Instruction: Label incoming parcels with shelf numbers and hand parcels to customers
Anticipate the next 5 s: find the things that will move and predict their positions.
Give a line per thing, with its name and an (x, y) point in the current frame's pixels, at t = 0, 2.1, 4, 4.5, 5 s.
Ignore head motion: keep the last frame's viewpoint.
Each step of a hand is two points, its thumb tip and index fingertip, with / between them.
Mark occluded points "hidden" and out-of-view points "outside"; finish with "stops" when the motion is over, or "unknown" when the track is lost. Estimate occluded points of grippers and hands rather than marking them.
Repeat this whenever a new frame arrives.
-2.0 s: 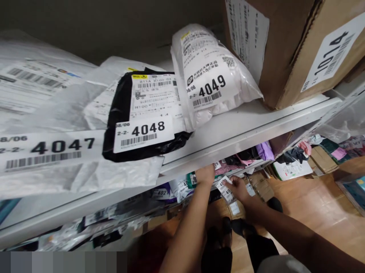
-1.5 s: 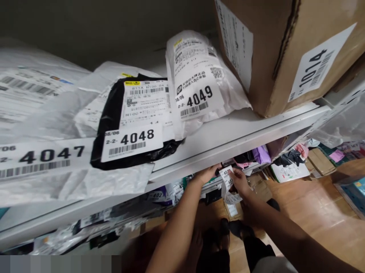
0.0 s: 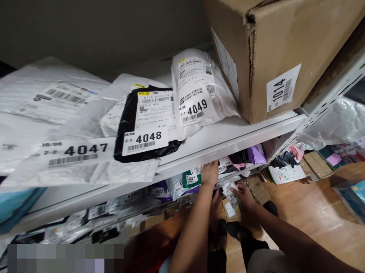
strip of numbered labels: (231, 193) (240, 190) (239, 175) (240, 175) (252, 176)
left hand: (220, 164)/(219, 160) (222, 163)/(226, 161) (235, 153)/(234, 151) (230, 151)/(232, 149) (237, 153)/(242, 154)
right hand: (231, 186)/(233, 188) (238, 188)/(237, 189) (237, 155)/(237, 156) (238, 159)/(240, 160) (256, 173)/(252, 177)

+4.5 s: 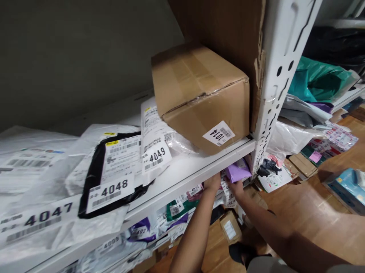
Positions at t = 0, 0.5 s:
strip of numbered labels: (228, 194) (238, 194)
left hand: (216, 171)/(218, 168) (222, 173)/(228, 171)
right hand: (225, 178)/(227, 177) (240, 191)/(238, 195)

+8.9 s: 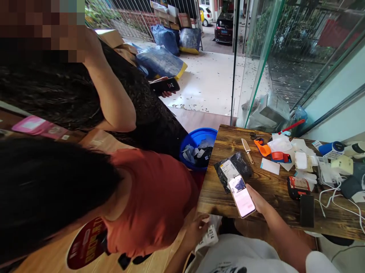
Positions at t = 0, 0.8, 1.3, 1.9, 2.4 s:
strip of numbered labels: (209, 235) (207, 242) (210, 238) (216, 217) (206, 248)
smartphone: (242, 196) (234, 186) (231, 195) (231, 200) hidden
left hand: (213, 221)/(211, 218) (201, 229)/(202, 225) (207, 209)/(215, 211) (214, 193)/(218, 200) (210, 230)/(210, 233)
right hand: (244, 185)/(238, 189) (236, 173)/(229, 177) (233, 180)/(223, 187) (236, 189)/(228, 189) unknown

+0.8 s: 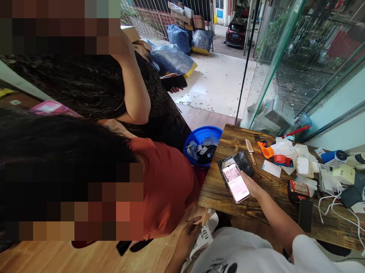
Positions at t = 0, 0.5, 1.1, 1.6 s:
strip of numbered labels: (205, 235) (211, 229) (217, 210) (207, 237)
smartphone: (236, 183) (233, 191) (232, 195) hidden
left hand: (200, 222)/(201, 219) (210, 201)/(216, 204) (218, 187)/(220, 195) (212, 220)/(211, 224)
right hand: (239, 171)/(231, 174) (236, 176)/(226, 183) (239, 185)/(230, 185) unknown

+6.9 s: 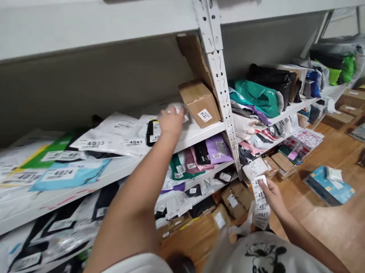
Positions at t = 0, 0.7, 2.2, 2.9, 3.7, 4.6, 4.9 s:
strip of numbered labels: (261, 202) (258, 187) (222, 192) (215, 197) (214, 199) (210, 200) (210, 201)
left hand: (180, 116)/(183, 111) (204, 141)/(182, 133) (205, 189)/(204, 189) (203, 190)/(203, 184) (203, 191)/(200, 185) (204, 191)/(204, 192) (203, 191)/(203, 191)
right hand: (259, 181)/(257, 188) (256, 175)/(254, 182) (215, 186)/(215, 180) (209, 193)/(210, 191) (210, 185)/(210, 187) (206, 192)/(207, 190) (205, 193)/(208, 194)

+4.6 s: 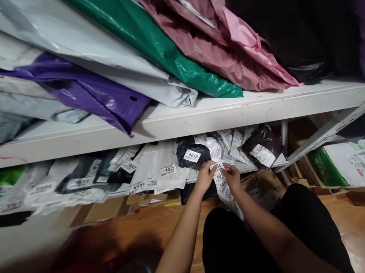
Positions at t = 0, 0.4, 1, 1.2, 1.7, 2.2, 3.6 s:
strip of numbered labels: (224, 188) (223, 191) (237, 183) (237, 182) (233, 178) (226, 180) (227, 196)
small white plastic parcel: (212, 147) (212, 147) (216, 143) (215, 140) stops
left hand: (216, 165)/(216, 166) (215, 164)/(215, 166) (216, 157)/(212, 145) (229, 150)/(224, 149) (221, 158)/(225, 151) (219, 157)/(225, 153) (223, 154)/(221, 148)
right hand: (220, 168)/(222, 166) (218, 170)/(222, 175) (235, 169)/(235, 169) (236, 166)/(234, 167) (234, 168)/(230, 167) (223, 159)/(223, 164) (227, 171)/(232, 180)

